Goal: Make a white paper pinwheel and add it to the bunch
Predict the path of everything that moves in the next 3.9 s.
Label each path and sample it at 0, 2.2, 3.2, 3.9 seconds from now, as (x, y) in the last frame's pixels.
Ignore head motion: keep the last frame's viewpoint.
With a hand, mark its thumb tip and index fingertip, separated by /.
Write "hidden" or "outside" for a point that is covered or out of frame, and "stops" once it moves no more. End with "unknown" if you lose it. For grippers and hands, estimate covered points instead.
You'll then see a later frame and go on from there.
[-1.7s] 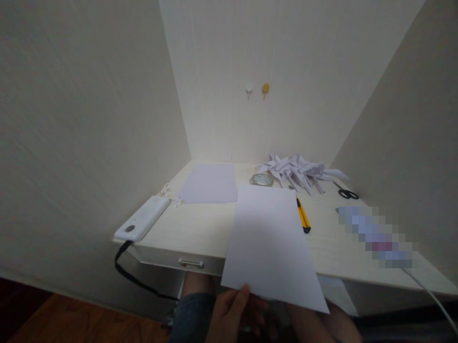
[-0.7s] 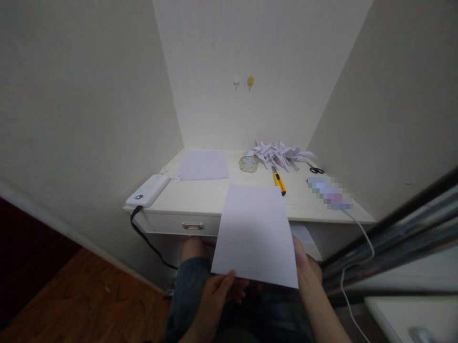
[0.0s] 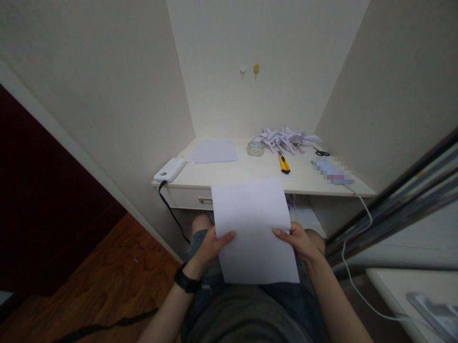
white paper sheet: (254, 231) (256, 190) (232, 162) (234, 160)
left hand: (234, 233)/(236, 228) (234, 183)/(234, 185) (216, 162)/(216, 167) (219, 158)/(218, 162)

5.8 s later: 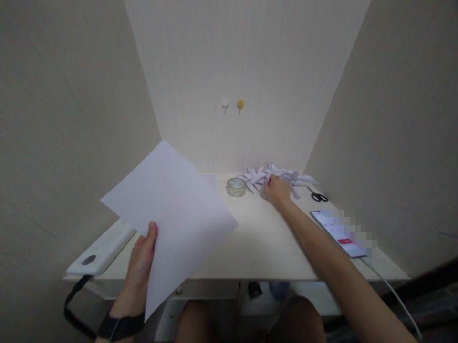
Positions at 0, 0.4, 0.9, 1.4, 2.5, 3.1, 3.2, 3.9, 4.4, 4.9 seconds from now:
white paper sheet: (170, 215) (175, 221) (183, 225) (185, 227) (251, 196) (247, 196) (249, 195) (254, 189) (253, 195) (246, 195)
stack of white paper: (210, 181) (210, 181) (210, 181) (210, 181) (210, 181) (210, 181) (210, 181) (184, 193) stops
left hand: (156, 223)/(163, 218) (161, 225)/(169, 224) (168, 227)/(173, 226) (171, 226)/(173, 229) (235, 187)/(233, 192) (228, 192)/(227, 199) (224, 186)/(223, 199) (216, 207)/(209, 206) (215, 183)/(219, 196) (231, 199)/(232, 195)
right hand: (268, 182)/(270, 180) (278, 187)/(281, 188) (299, 182)/(302, 182) (303, 189)/(303, 187) (262, 190)/(262, 185) (260, 197)/(259, 193) (261, 196)/(261, 192) (265, 193)/(264, 188) (263, 196)/(262, 192) (260, 199)/(258, 194)

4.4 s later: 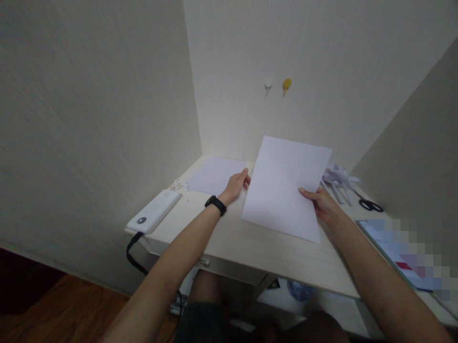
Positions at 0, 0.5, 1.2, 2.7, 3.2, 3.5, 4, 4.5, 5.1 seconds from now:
white paper sheet: (286, 188) (280, 187) (279, 195) (246, 189) (261, 210) (264, 215) (262, 215) (263, 215) (267, 217)
left hand: (248, 169)/(250, 183) (264, 188)/(263, 184) (262, 193)/(262, 189) (240, 169)/(235, 164) (264, 186)/(261, 176) (266, 186)/(261, 184) stops
right hand: (298, 191)/(298, 186) (296, 193)/(294, 188) (297, 198)/(292, 188) (267, 208)/(263, 191) (283, 184)/(280, 182) (278, 190)/(284, 187) stops

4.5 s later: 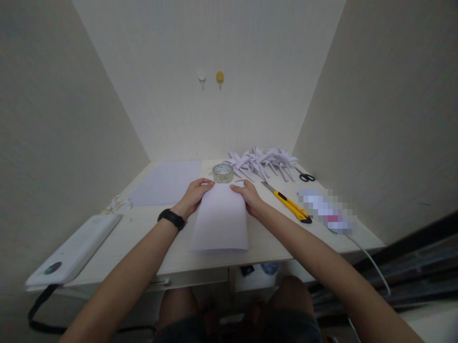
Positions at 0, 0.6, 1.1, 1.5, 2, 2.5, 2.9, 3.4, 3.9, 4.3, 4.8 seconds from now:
white paper sheet: (221, 214) (225, 215) (208, 217) (225, 211) (235, 212) stops
left hand: (218, 185)/(213, 185) (216, 183)/(213, 184) (211, 183)/(209, 183) (213, 182)/(209, 175) (218, 183)/(215, 180) stops
right hand: (230, 186)/(235, 184) (230, 187)/(238, 181) (225, 190)/(224, 186) (234, 187)/(242, 177) (236, 184)/(243, 173) (237, 184)/(242, 180) stops

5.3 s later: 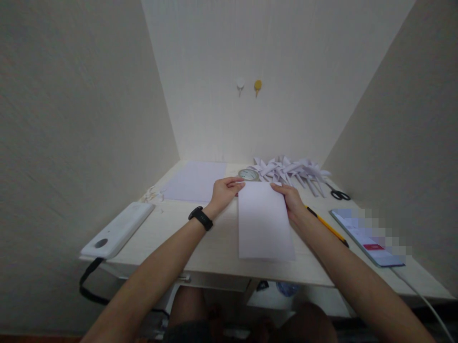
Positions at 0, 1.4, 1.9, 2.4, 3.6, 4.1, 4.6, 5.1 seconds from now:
white paper sheet: (264, 219) (260, 214) (260, 217) (256, 210) (263, 212) (257, 204) (260, 199) (259, 193)
left hand: (246, 184)/(245, 182) (242, 183)/(239, 183) (245, 187)/(242, 186) (240, 179)/(237, 176) (243, 184)/(242, 186) (240, 178)/(236, 182) (244, 183)/(239, 189) (242, 179)/(238, 185)
right hand: (270, 186)/(275, 189) (265, 187)/(271, 194) (271, 186)/(277, 192) (266, 189)/(275, 195) (277, 180)/(278, 183) (266, 190)/(274, 196) stops

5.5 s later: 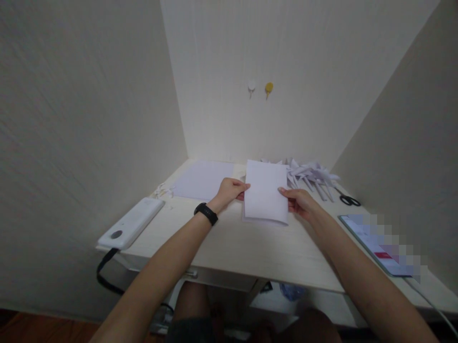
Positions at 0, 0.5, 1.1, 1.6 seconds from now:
white paper sheet: (266, 191) (266, 189) (266, 183) (265, 180)

